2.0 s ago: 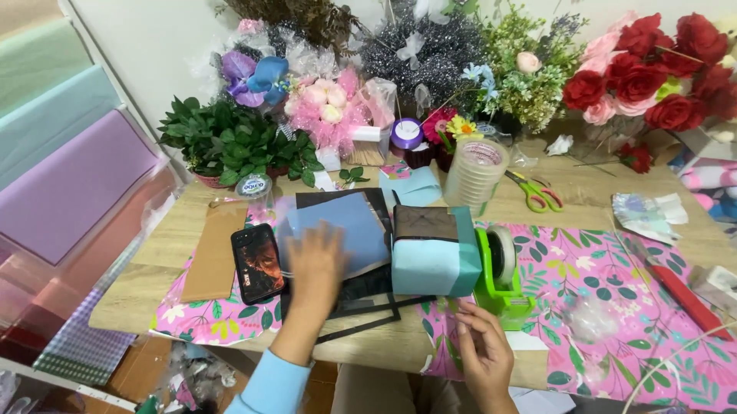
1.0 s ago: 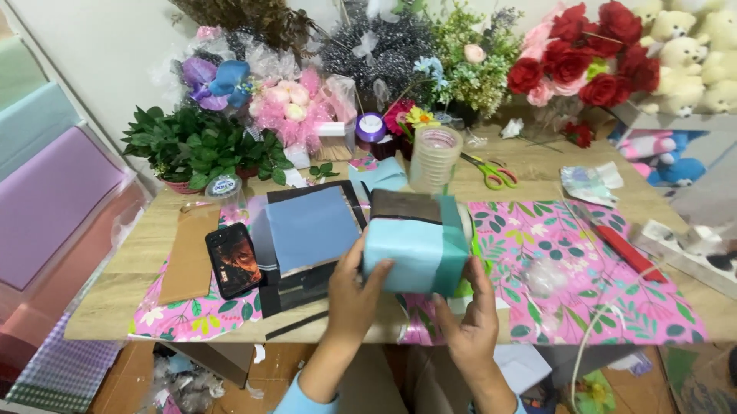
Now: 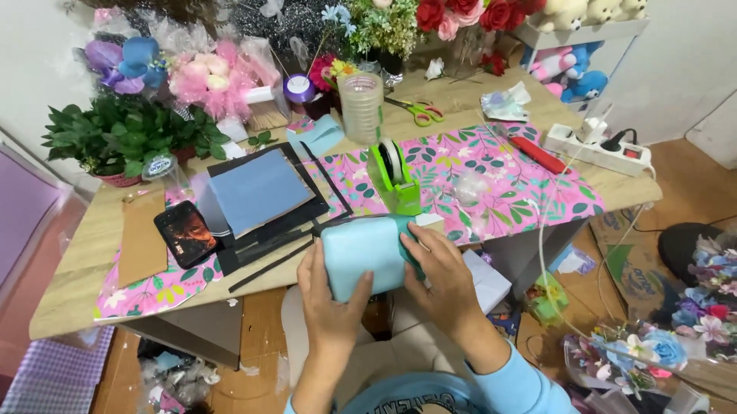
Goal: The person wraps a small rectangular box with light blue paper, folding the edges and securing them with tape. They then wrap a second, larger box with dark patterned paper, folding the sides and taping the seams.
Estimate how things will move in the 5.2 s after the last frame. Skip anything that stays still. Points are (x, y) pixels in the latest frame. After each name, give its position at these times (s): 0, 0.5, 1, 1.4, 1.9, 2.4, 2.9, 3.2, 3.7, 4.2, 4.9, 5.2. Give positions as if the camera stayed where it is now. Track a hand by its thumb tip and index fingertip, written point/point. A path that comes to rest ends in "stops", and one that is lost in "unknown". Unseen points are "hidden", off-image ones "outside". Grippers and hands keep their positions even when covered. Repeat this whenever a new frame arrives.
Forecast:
box wrapped in dark patterned and light blue paper: (368, 255) (379, 258) (382, 258) (388, 259) (381, 258) (378, 259) (373, 260) (363, 261) (360, 260) (353, 256) (348, 245) (346, 245)
teal paper sheet: (408, 237) (418, 230) (418, 229) (423, 230) (418, 228) (417, 265) (409, 266) (401, 259) (396, 257) (389, 250) (358, 219) (347, 212)
left hand: (367, 275)/(319, 241) (386, 280)/(335, 245) (391, 277)/(338, 244) (398, 278)/(348, 243) (390, 277)/(338, 243) (379, 279)/(332, 241) (369, 278)/(324, 241) (358, 279)/(313, 242) (351, 277)/(309, 242) (339, 273)/(306, 239) (324, 273)/(281, 250) (313, 270)/(296, 255)
right hand: (408, 262)/(404, 237) (414, 250)/(413, 236) (418, 247)/(418, 240) (420, 255)/(420, 244) (417, 244)/(419, 242) (421, 242)/(417, 246) (437, 243)/(415, 231) (472, 179)/(472, 170) (472, 200)/(469, 185) (460, 212)/(462, 180) (393, 259)/(389, 231) (389, 270)/(397, 224)

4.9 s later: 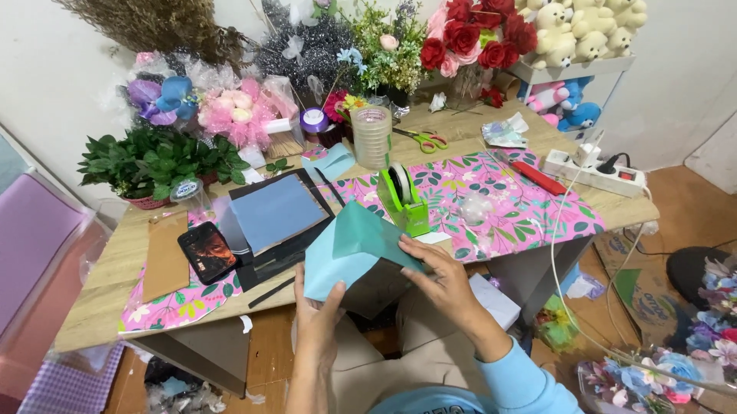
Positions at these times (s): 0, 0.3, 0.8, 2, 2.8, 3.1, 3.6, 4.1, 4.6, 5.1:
box wrapped in dark patterned and light blue paper: (362, 259) (360, 259) (360, 257) (376, 247) (365, 259) (363, 260) (357, 262) (354, 264) (358, 271) (359, 269)
teal paper sheet: (371, 235) (361, 228) (357, 227) (355, 243) (334, 253) (332, 253) (326, 259) stops
left hand: (340, 282)/(299, 264) (330, 281)/(313, 268) (332, 288)/(317, 277) (380, 301)/(358, 324) (335, 291)/(339, 282) (336, 292)/(339, 282) (332, 299)/(338, 293) stops
right hand: (404, 271)/(401, 245) (401, 281)/(408, 238) (411, 258)/(413, 232) (391, 276)/(416, 219) (371, 292)/(367, 253) (357, 303)/(352, 270) (345, 275)/(351, 278) (342, 273)/(340, 273) (424, 201)/(419, 187) (483, 211)/(476, 203)

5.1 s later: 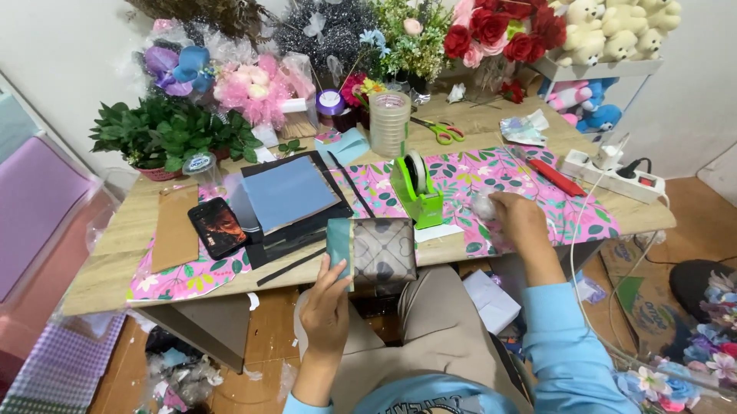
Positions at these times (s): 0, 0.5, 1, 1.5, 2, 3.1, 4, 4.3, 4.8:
box wrapped in dark patterned and light blue paper: (373, 253) (377, 253) (373, 256) (373, 265) (373, 264) (376, 270) (378, 269) (378, 269) (378, 262)
teal paper sheet: (339, 244) (342, 244) (351, 249) (351, 253) (350, 253) (341, 256) stops
left hand: (343, 284)/(350, 280) (348, 285)/(355, 282) (358, 293)/(363, 289) (358, 300)/(358, 292) (352, 301)/(352, 292) (339, 299)/(339, 296) (343, 299)/(343, 292) (342, 300)/(346, 292) (368, 302)/(329, 299)
right hand: (498, 205)/(491, 197) (495, 216)/(492, 198) (373, 260)/(374, 210) (374, 260)/(366, 233) (371, 255)/(366, 237) (402, 214)/(398, 197) (490, 218)/(487, 196) (470, 221)/(491, 180) (391, 310)/(414, 250)

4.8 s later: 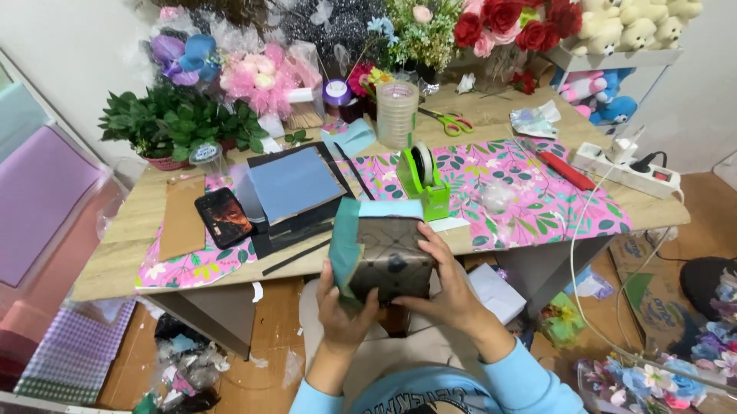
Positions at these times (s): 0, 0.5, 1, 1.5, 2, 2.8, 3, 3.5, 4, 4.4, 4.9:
box wrapped in dark patterned and light blue paper: (382, 253) (381, 242) (384, 243) (378, 240) (353, 301) (374, 206) stops
teal paper sheet: (344, 245) (348, 230) (351, 221) (342, 205) (304, 229) (295, 210) (325, 233) (365, 270) (390, 303) (392, 292) (404, 321)
left hand: (372, 293)/(333, 289) (353, 270)/(352, 265) (349, 256)/(356, 248) (329, 228)/(333, 218) (256, 204)/(261, 195) (257, 252)/(260, 243) (293, 285)/(297, 277) (376, 335)/(392, 323) (387, 294)/(390, 288) (402, 303)/(400, 301) (405, 310)/(399, 317)
right hand: (395, 301)/(418, 241) (395, 288)/(410, 258) (393, 288)/(410, 261) (383, 283)/(403, 258) (399, 337)/(402, 319) (376, 244)/(396, 209) (375, 259)/(420, 199) (391, 276)/(393, 243) (425, 304)/(404, 289) (408, 298)/(401, 288) (418, 312)/(414, 309)

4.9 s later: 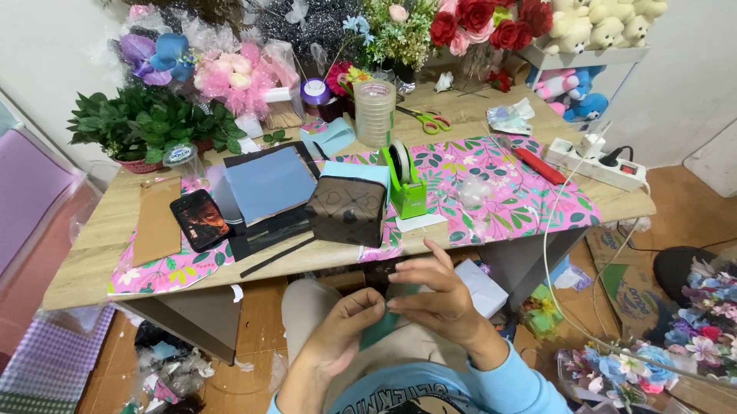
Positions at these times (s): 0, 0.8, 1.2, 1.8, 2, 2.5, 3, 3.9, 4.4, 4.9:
teal paper sheet: (382, 319) (358, 310) (367, 318) (349, 309) (349, 311) (365, 306) (344, 305) (335, 308) (333, 248) (289, 240)
left hand: (384, 307)/(378, 315) (323, 277)/(331, 280) (320, 278)/(329, 281) (306, 277)/(314, 278) (307, 277)/(315, 276) (302, 276)/(309, 273) (275, 282)/(282, 279) (261, 284)/(271, 282) (229, 259)/(231, 251) (266, 267)/(261, 269)
right hand: (395, 309)/(391, 306) (468, 194)/(474, 186) (470, 195)/(486, 176) (471, 198)/(513, 168) (413, 247)/(404, 228) (414, 269)/(411, 274) (478, 198)/(474, 209) (461, 190)/(489, 159) (380, 249)/(385, 244) (369, 264)/(366, 253)

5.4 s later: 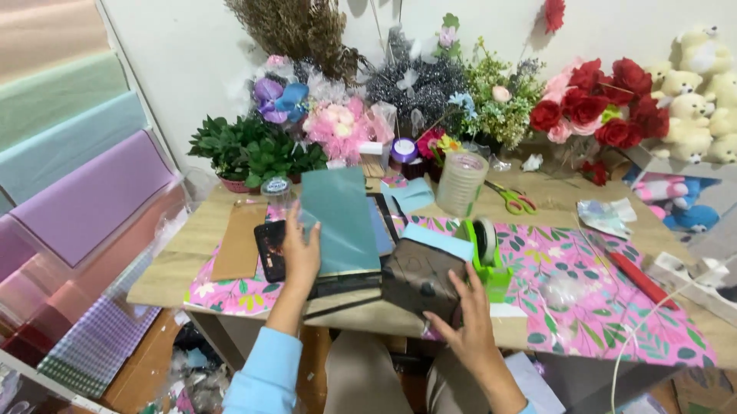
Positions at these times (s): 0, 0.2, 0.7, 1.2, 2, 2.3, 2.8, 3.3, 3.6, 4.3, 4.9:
box wrapped in dark patterned and light blue paper: (427, 274) (430, 269) (433, 283) (426, 344) (432, 347) (449, 360) (442, 346) (444, 346) (452, 353) (454, 346) (425, 334)
teal paper sheet: (340, 221) (353, 223) (361, 234) stops
left hand: (317, 226)/(298, 202) (330, 225)/(317, 199) (365, 235)/(369, 234) (392, 354)/(376, 310) (426, 389)/(359, 319) (429, 401)/(372, 320) (418, 373)/(378, 305) (419, 369)/(387, 307) (425, 377)/(396, 315) (428, 383)/(404, 334) (404, 348)/(375, 306)
right hand: (428, 317)/(452, 272) (434, 311)/(452, 282) (445, 336)/(469, 309) (448, 401)/(460, 378) (484, 377)/(493, 352) (497, 379)/(508, 336) (471, 360)/(476, 315) (465, 347)/(477, 322) (482, 355)/(484, 326) (494, 368)/(490, 364) (485, 367)/(498, 327)

